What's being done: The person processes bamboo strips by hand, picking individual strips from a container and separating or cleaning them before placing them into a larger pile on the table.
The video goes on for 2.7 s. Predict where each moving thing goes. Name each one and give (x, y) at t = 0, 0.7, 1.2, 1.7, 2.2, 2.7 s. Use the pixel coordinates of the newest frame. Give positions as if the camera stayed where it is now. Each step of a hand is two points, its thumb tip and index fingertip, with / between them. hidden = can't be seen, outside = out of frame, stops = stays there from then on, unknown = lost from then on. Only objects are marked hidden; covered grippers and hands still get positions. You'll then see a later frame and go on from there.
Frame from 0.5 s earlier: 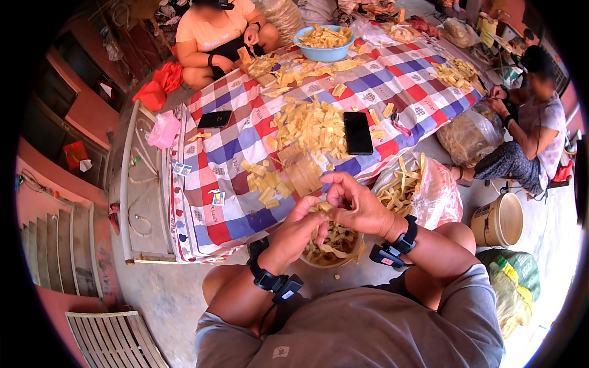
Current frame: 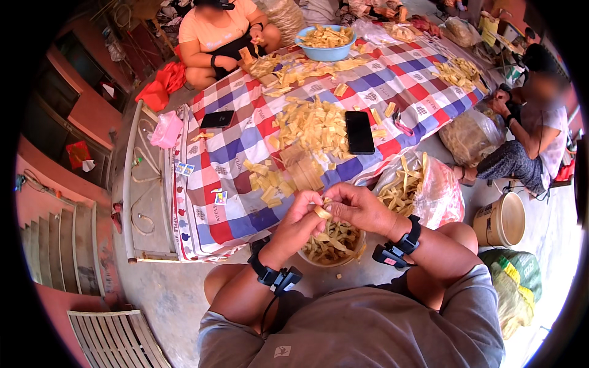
pale yellow bamboo strip: (322, 212) (325, 201) (313, 196) (317, 221) (321, 211) (311, 201)
left hand: (325, 211)/(322, 205) (334, 215)/(339, 211) (320, 200)/(327, 195) (320, 207)/(327, 205) (319, 206)/(323, 201) (307, 192)/(308, 189)
right hand: (330, 208)/(325, 201) (332, 201)/(331, 201) (329, 205)/(326, 200) (327, 225)/(327, 223) (323, 221)/(325, 220) (318, 209)/(322, 210)

